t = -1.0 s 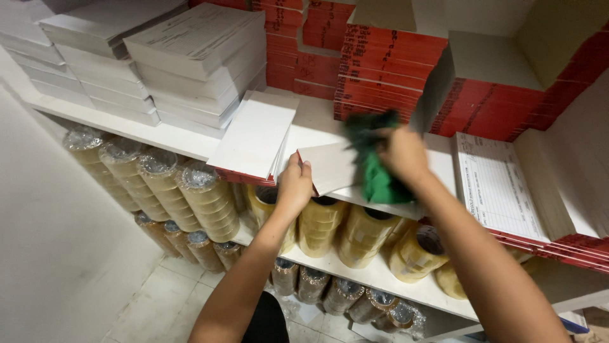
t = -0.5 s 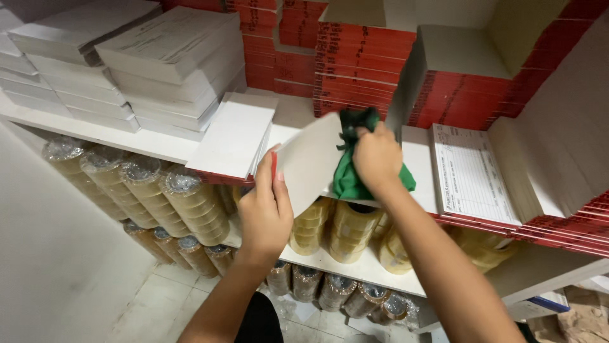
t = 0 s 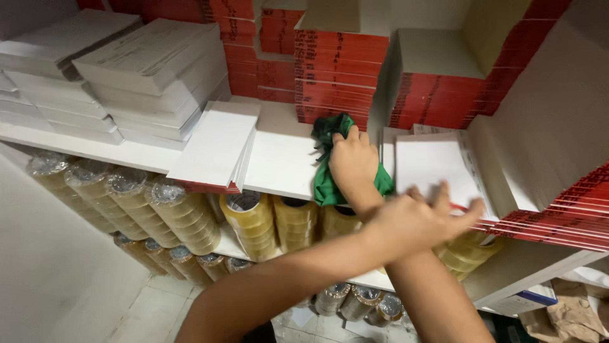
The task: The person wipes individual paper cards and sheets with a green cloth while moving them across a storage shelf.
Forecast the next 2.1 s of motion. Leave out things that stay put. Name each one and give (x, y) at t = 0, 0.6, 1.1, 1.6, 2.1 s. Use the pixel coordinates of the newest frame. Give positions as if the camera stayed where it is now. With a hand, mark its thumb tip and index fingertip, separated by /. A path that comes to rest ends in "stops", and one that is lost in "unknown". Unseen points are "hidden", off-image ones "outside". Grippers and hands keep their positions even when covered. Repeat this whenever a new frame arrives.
green cloth: (341, 164) (338, 165) (339, 162) (338, 159) (374, 131)
white paper pad with red binding: (435, 171) (449, 167) (450, 172) stops
white paper pad with red binding: (216, 144) (216, 144) (216, 144) (219, 148) (317, 169)
left hand: (449, 209)/(479, 210) (496, 237)/(506, 218) (306, 155)/(291, 124) (227, 194)/(238, 177) (315, 199)/(331, 188)
right hand: (338, 146)/(337, 142) (340, 149)/(339, 146) (336, 150)/(337, 140) (338, 147)/(338, 135) (379, 127)/(373, 107)

